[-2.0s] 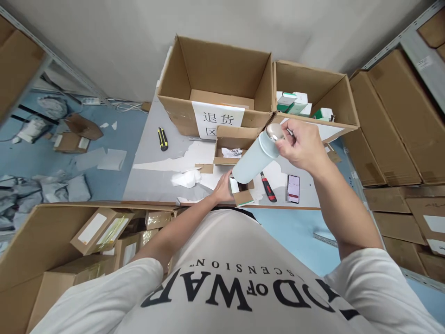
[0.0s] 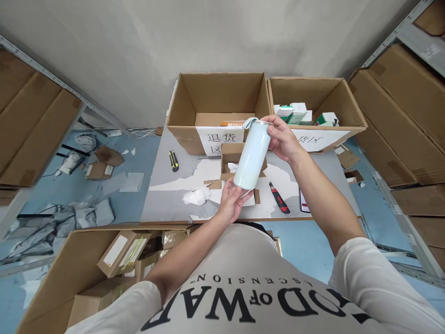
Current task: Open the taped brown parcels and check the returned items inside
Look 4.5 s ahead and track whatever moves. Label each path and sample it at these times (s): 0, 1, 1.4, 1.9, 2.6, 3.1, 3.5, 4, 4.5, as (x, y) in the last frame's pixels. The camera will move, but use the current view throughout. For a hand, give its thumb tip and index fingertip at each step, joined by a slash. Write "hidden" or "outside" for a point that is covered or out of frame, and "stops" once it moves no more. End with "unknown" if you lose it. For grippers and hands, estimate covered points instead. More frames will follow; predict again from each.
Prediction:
light blue thermos bottle: (252, 155) (258, 157) (255, 165) (258, 165) (272, 177) (262, 186) (253, 192) (247, 195) (243, 195)
green and white product box: (250, 198) (250, 198) (250, 198) (250, 198) (248, 200) (248, 204) stops
left hand: (239, 185)/(239, 180) (242, 186)/(244, 177) (240, 190)/(241, 185) (230, 187)/(241, 186) (252, 209)/(243, 189) (249, 208)/(249, 211) stops
right hand: (267, 127)/(262, 124) (271, 128)/(267, 124) (272, 142)/(263, 135) (276, 145)/(275, 136) (291, 176)/(299, 165) (280, 185)/(287, 175) (261, 200)/(266, 189) (252, 204)/(251, 197) (247, 204)/(245, 198)

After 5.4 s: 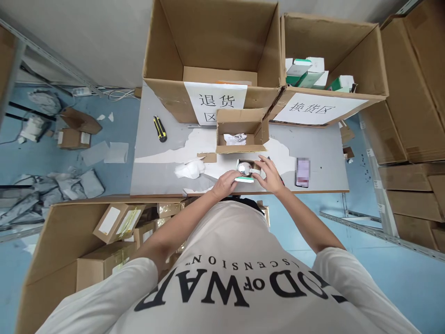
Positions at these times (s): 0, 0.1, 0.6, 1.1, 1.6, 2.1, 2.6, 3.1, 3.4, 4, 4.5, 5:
green and white product box: (245, 173) (245, 174) (246, 173) (246, 170) (245, 170) (286, 147) (361, 60) (331, 73) stops
small taped brown parcel: (241, 133) (241, 133) (241, 133) (241, 133) (241, 133) (241, 133) (241, 133) (241, 133) (241, 133) (241, 136) (241, 158) (240, 161)
left hand: (238, 181)/(243, 177) (237, 181)/(243, 179) (239, 181)/(244, 180) (244, 167)/(242, 159) (244, 182)/(243, 164) (240, 179)/(234, 153) (236, 173)/(231, 161) (232, 166)/(225, 157) (224, 159)/(215, 148) (225, 157)/(220, 146) unknown
right hand: (254, 174)/(254, 163) (259, 172)/(261, 161) (251, 174)/(246, 166) (252, 168)/(249, 162) (246, 180)/(244, 169) (293, 154)/(301, 140) (377, 51)/(399, 42) (321, 80)/(342, 71) (333, 74)/(359, 59) (256, 154)/(258, 148) (260, 169)/(258, 164) (258, 186)/(260, 174)

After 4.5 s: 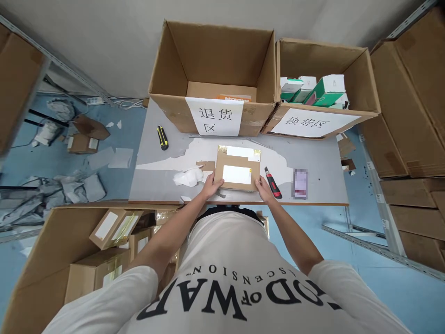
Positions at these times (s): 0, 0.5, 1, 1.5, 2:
right hand: (255, 179)/(254, 174) (255, 196)/(257, 184) (258, 182)/(258, 179) (256, 185)/(259, 188) unknown

